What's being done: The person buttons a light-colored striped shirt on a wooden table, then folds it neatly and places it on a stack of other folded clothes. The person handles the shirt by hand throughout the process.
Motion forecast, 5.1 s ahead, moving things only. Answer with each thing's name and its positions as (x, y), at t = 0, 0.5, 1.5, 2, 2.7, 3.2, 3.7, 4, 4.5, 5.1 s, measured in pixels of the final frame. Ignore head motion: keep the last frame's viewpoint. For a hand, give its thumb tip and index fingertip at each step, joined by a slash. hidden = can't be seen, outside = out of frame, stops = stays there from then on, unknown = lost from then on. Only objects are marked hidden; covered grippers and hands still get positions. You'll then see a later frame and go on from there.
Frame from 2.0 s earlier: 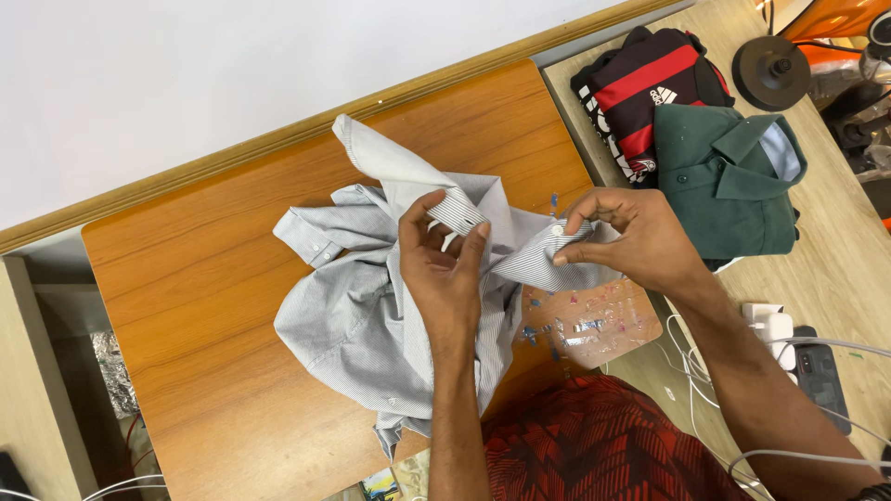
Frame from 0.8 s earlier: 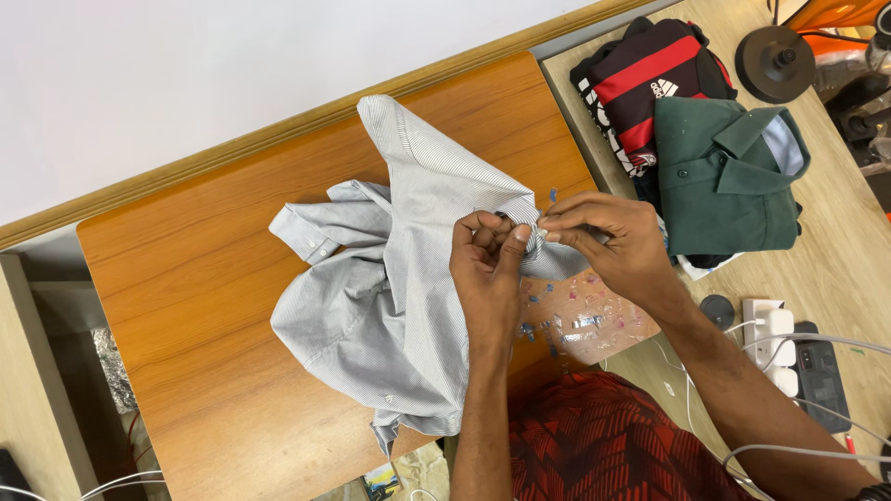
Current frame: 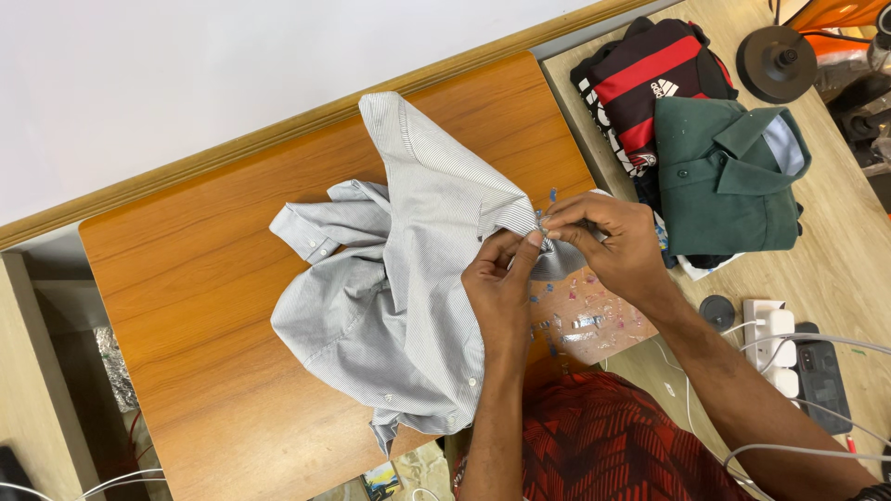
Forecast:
light striped button-up shirt: (414, 278) (414, 278) (411, 277) (412, 277) (407, 284) (411, 290) (413, 293) (416, 293) (417, 293) (432, 280)
left hand: (536, 237)/(535, 240) (539, 240)/(525, 246) (537, 235)/(527, 246) (541, 243)/(533, 244) (533, 262)/(526, 264) (528, 270)/(518, 282) (530, 279)/(524, 287) (534, 277)/(525, 267) (524, 296)/(509, 289) (485, 353)/(428, 311)
right hand: (553, 228)/(552, 222) (550, 234)/(546, 224) (551, 240)/(546, 229) (546, 244)/(539, 204) (536, 256)/(537, 244) (532, 259)/(537, 243) (543, 266)/(523, 257) (533, 270)/(547, 254) (523, 296)/(536, 284) (608, 178)/(618, 199)

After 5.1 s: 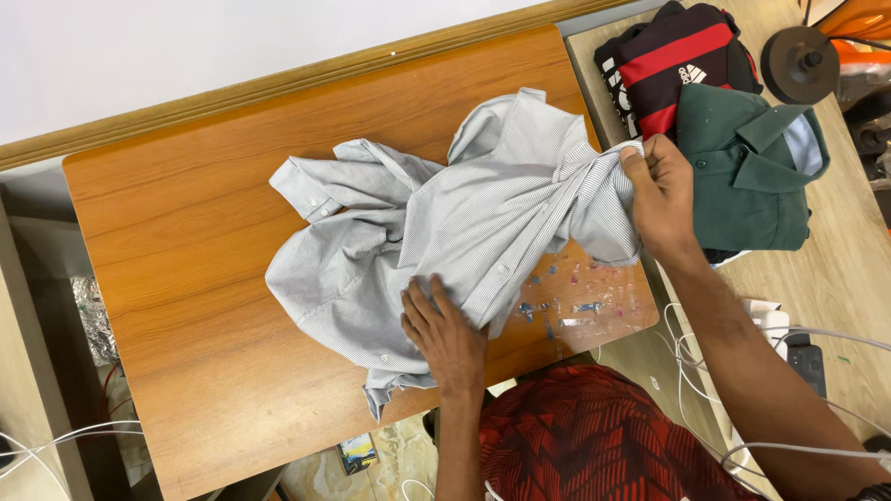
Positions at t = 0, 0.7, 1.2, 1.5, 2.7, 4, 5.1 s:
light striped button-up shirt: (439, 244) (408, 239) (388, 246) (393, 248) (392, 264) (414, 260) (431, 237)
left hand: (485, 323)/(432, 276) (309, 278)/(244, 283) (337, 309)/(256, 340) (371, 328)/(335, 360) (375, 334)/(387, 341) (222, 303)/(255, 345) (355, 300)/(346, 306)
right hand: (627, 152)/(635, 175) (576, 171)/(583, 168) (500, 280)/(506, 269) (489, 309)/(475, 261) (527, 264)/(519, 262) (620, 173)/(616, 176) (499, 315)/(486, 297)

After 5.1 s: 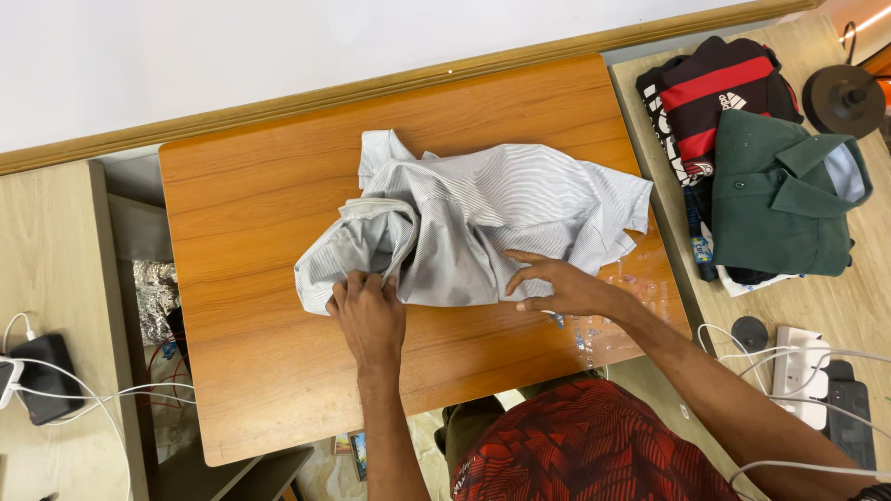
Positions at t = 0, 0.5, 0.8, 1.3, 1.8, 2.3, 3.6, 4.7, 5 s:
light striped button-up shirt: (466, 230) (433, 243) (444, 251) (448, 256) (446, 250) (465, 259) (477, 253) (383, 251) (381, 257)
left hand: (392, 279)/(383, 284) (218, 329)/(247, 346) (301, 320)/(276, 317) (425, 271)/(370, 228) (470, 271)/(456, 265) (510, 289)/(444, 226) (334, 229)/(343, 207) (306, 274)/(289, 258) (380, 306)/(360, 291)
right hand: (524, 310)/(513, 293) (518, 294)/(506, 281) (526, 295)/(519, 285) (544, 293)/(541, 278) (504, 318)/(494, 288) (531, 288)/(516, 241) (586, 274)/(590, 253) (692, 167)/(696, 151) (703, 170)/(697, 150)

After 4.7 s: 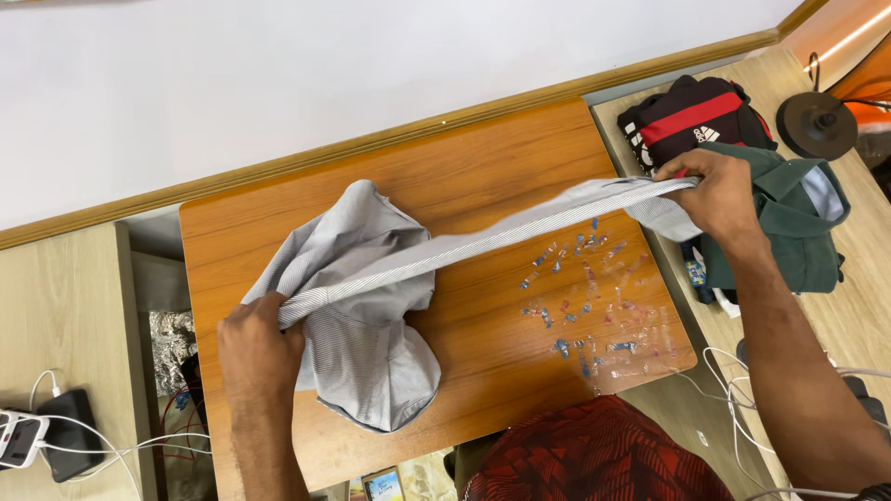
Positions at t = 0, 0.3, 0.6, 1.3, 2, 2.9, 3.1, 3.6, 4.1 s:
light striped button-up shirt: (376, 285) (374, 292) (386, 290) (472, 294) (497, 289) (484, 287) (489, 290) (480, 300) (478, 309)
left hand: (303, 311)/(287, 297) (375, 338)/(356, 325) (443, 333)/(446, 321) (487, 297)/(465, 271) (395, 275)/(378, 272) (361, 302)/(347, 293) (384, 320)/(373, 320) (390, 313)/(386, 310) (424, 324)/(420, 323)
right hand: (661, 188)/(662, 173) (673, 190)/(664, 172) (614, 247)/(606, 217) (574, 233)/(573, 219) (633, 183)/(626, 184) (637, 186)/(621, 185) (633, 193)/(619, 195) (600, 253)/(591, 232) (558, 309)/(539, 288)

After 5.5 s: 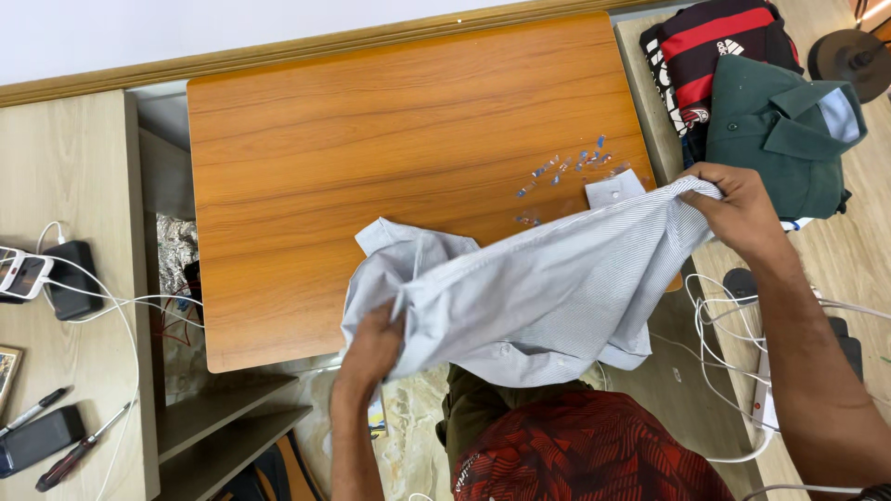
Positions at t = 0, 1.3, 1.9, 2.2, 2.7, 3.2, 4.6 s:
light striped button-up shirt: (522, 292) (520, 305) (518, 334) (515, 310) (475, 273) (450, 232) (450, 214)
left hand: (405, 313)/(410, 299) (384, 335)/(351, 322) (219, 317)/(250, 336) (287, 329)/(259, 323) (235, 234)/(233, 242) (213, 166)/(212, 173) (248, 166)/(239, 173)
right hand: (678, 198)/(672, 189) (713, 168)/(707, 170) (803, 253)/(767, 254) (782, 216)/(791, 195) (705, 174)/(679, 144) (785, 101)/(779, 71) (714, 79)/(714, 61)

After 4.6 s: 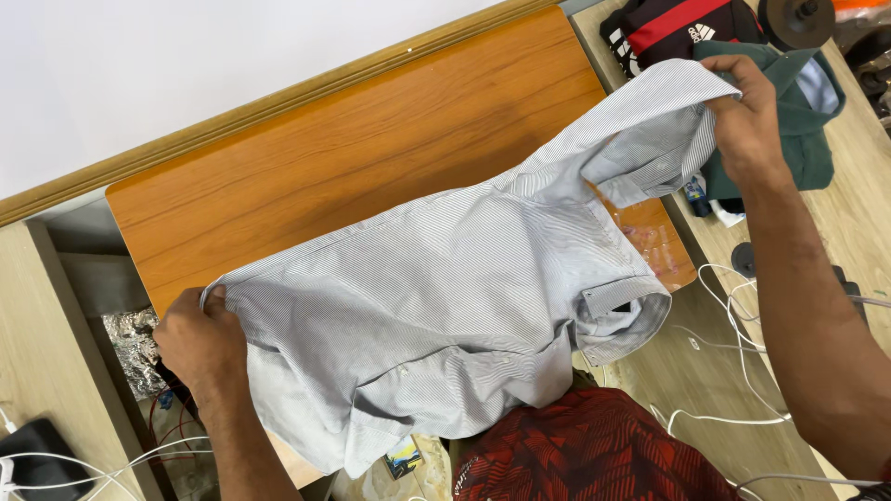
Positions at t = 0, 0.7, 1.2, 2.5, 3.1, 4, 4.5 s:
light striped button-up shirt: (459, 292) (462, 307) (473, 319) (404, 177) (391, 208) (388, 226) (397, 232)
left hand: (217, 289)/(209, 298) (399, 370)/(346, 325) (406, 381)/(372, 362) (243, 318)/(241, 300) (367, 376)/(352, 336) (371, 388)/(378, 395) (358, 390)/(355, 391)
right hand: (702, 89)/(700, 71) (540, 308)/(511, 222) (537, 310)/(523, 260) (712, 157)/(712, 153) (690, 214)/(675, 187) (580, 274)/(565, 250) (615, 278)/(609, 261)

